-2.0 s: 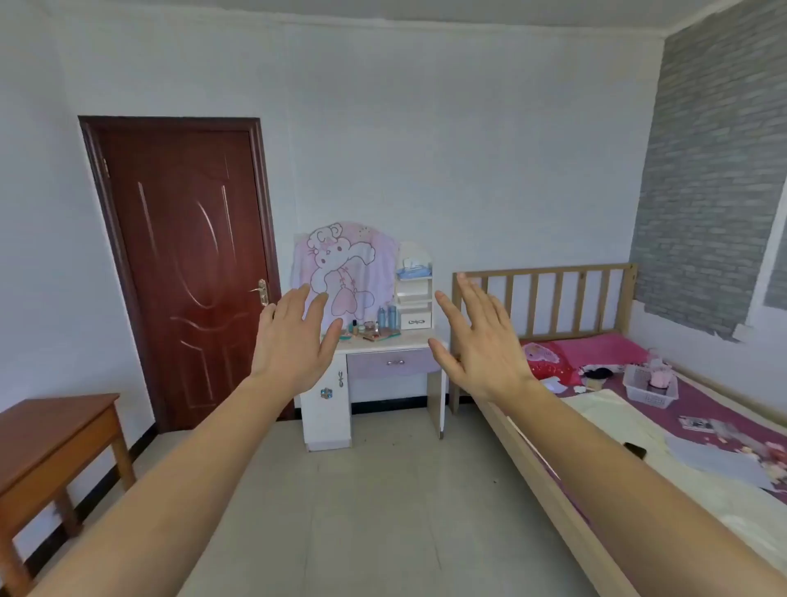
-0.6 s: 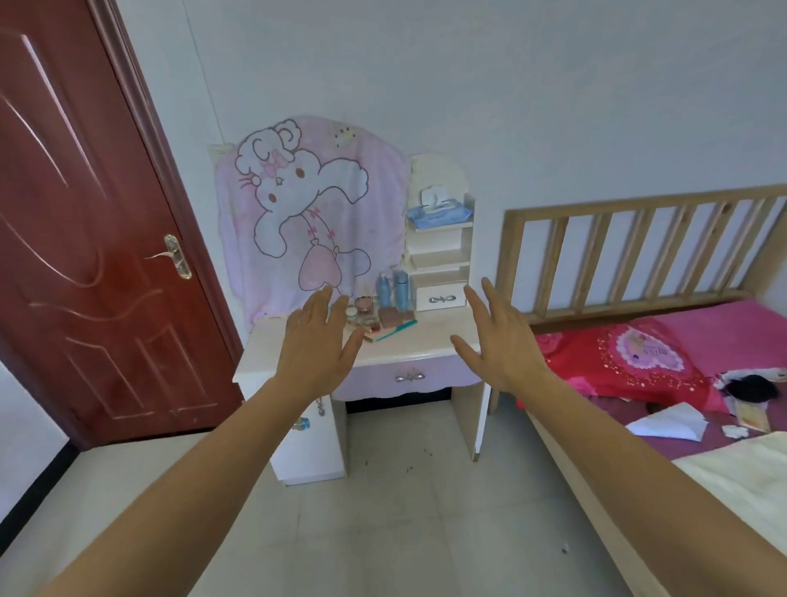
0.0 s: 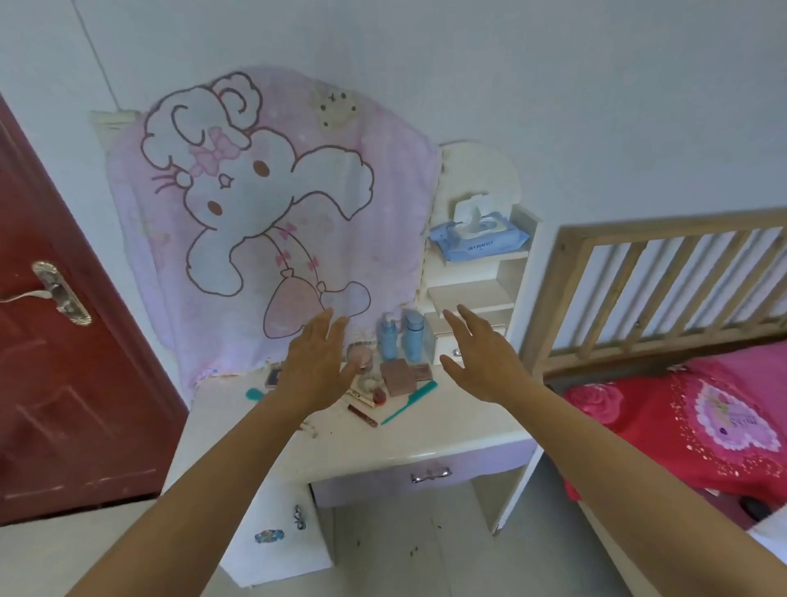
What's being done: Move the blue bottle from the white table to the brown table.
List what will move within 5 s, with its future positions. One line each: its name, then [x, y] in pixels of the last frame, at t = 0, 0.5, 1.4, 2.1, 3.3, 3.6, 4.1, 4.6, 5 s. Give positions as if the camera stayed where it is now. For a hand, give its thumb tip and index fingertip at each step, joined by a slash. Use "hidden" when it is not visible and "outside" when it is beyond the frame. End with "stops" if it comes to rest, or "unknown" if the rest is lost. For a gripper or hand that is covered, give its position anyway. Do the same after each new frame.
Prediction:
blue pump bottle: [387, 337] [387, 337] [371, 321] [46, 390] hidden hidden hidden hidden hidden
blue bottle with wide cap: [413, 336] [413, 336] [410, 318] [148, 340] hidden hidden hidden hidden hidden
left hand: [359, 352]/[343, 315] [380, 338]/[372, 321] [382, 327]/[371, 317] [61, 395]/[2, 399] unknown
right hand: [440, 355]/[449, 308] [412, 337]/[422, 306] [403, 321]/[411, 301] [143, 346]/[145, 307] unknown

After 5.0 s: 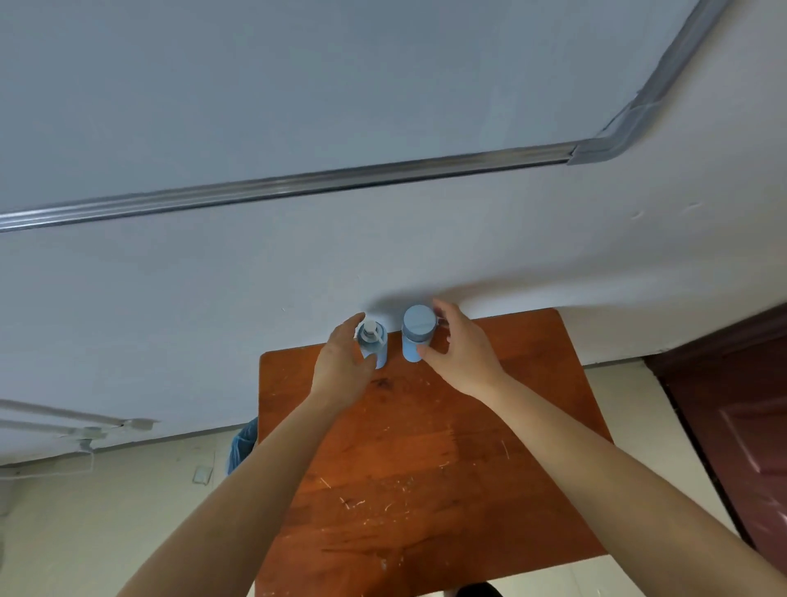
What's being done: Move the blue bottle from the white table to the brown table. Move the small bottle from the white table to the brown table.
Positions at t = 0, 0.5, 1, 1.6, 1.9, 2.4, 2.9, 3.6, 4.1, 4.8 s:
left hand: [374, 352]/[361, 314] [454, 336]/[424, 267] outside unknown
right hand: [417, 345]/[432, 300] [597, 355]/[645, 296] unknown

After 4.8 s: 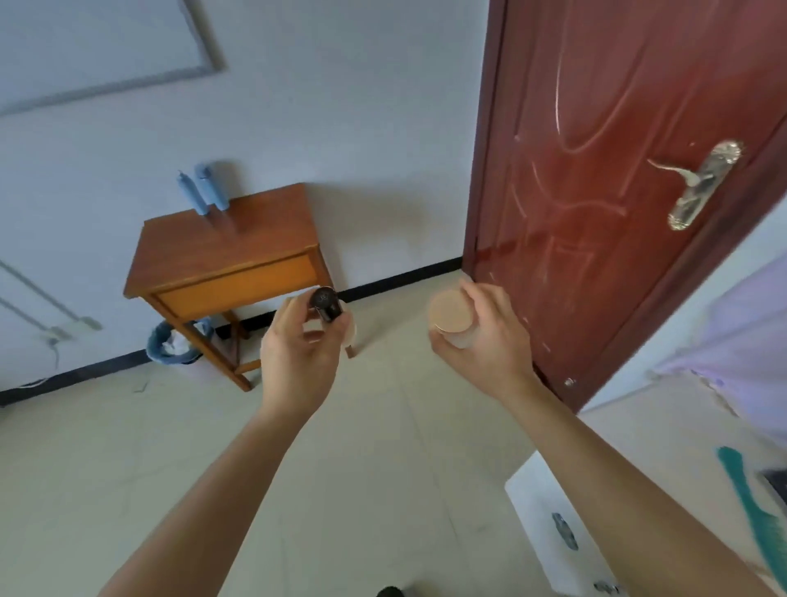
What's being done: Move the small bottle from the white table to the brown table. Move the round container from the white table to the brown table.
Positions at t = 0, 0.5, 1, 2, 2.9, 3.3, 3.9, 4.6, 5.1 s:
small beige bottle with black cap: [331, 311] [242, 240] [208, 151] [235, 183] [241, 188] stops
round clear jar with pink lid: [453, 315] [330, 234] [271, 164] [268, 185] stops
left hand: [342, 317]/[335, 302] [246, 237]/[235, 224] [211, 147]/[201, 135] [235, 176]/[232, 174] [216, 119]/[213, 117] [260, 120]/[263, 112] [384, 180]/[406, 161] [628, 448]/[681, 422] outside
right hand: [432, 334]/[462, 281] [317, 248]/[327, 211] [263, 175]/[265, 147] [263, 190]/[266, 181] [262, 121]/[269, 116] [303, 135]/[320, 131] [407, 235]/[447, 232] outside outside

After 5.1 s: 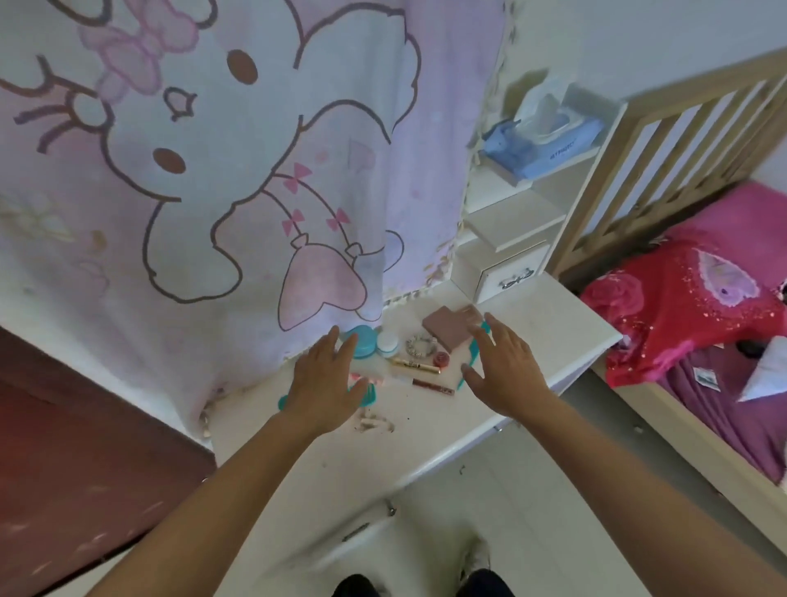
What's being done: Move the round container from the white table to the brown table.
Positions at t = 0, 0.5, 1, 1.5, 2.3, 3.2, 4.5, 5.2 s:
round teal jar: [360, 341] [360, 341] [360, 341] [360, 362] outside hidden hidden hidden
small white jar: [387, 343] [387, 343] [387, 343] [393, 342] [235, 454] hidden hidden hidden
left hand: [368, 374]/[354, 328] [375, 359]/[356, 331] [373, 375]/[360, 340] [368, 371]/[358, 350] [204, 570]/[137, 570] unknown
right hand: [462, 370]/[472, 329] [417, 317]/[410, 292] [395, 365]/[385, 335] [392, 346]/[390, 328] [252, 466]/[210, 442] unknown

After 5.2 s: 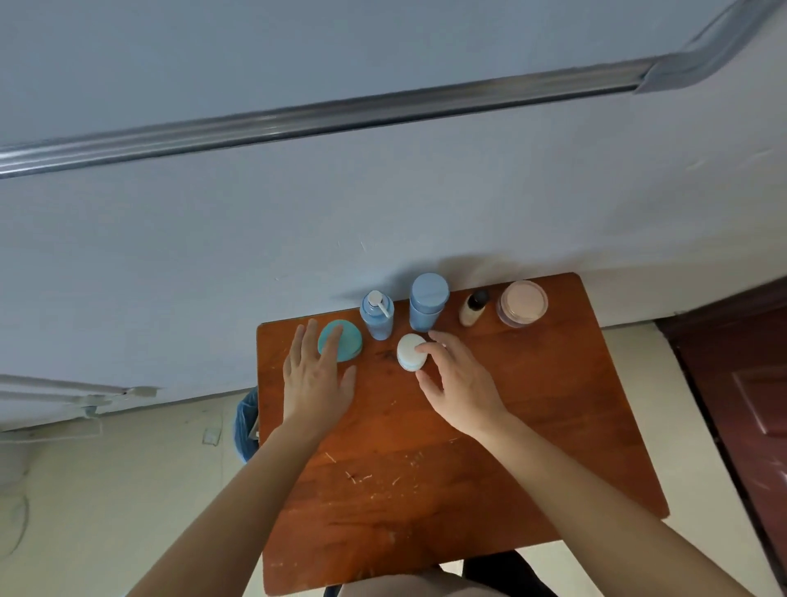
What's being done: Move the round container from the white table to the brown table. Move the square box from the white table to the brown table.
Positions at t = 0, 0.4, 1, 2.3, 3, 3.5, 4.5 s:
left hand: [353, 364]/[336, 327] [406, 367]/[375, 310] outside unknown
right hand: [421, 374]/[422, 350] [544, 334]/[560, 278] outside unknown

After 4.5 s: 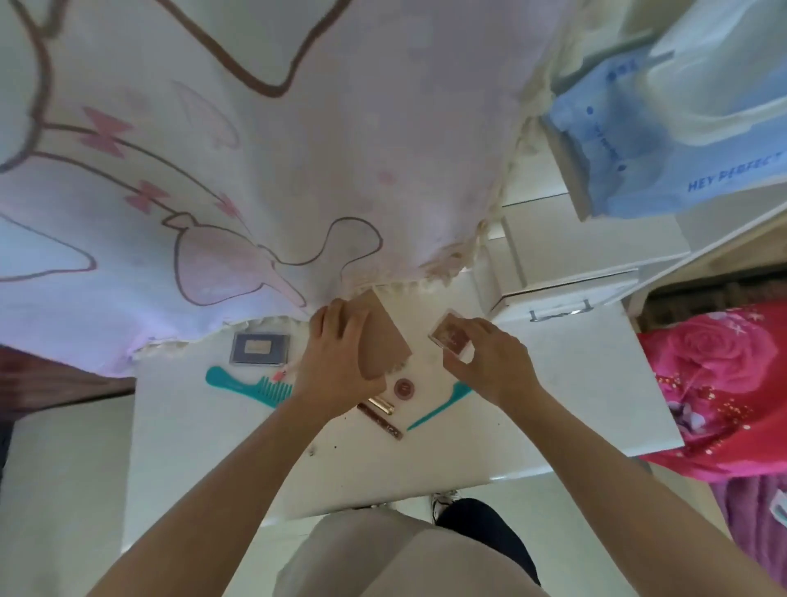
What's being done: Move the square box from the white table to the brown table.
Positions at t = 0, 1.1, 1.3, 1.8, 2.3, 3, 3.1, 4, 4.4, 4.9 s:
flat pink square box: [373, 336] hidden hidden hidden hidden outside outside outside outside hidden
small clear square compact: [451, 334] hidden hidden hidden outside outside outside outside outside hidden

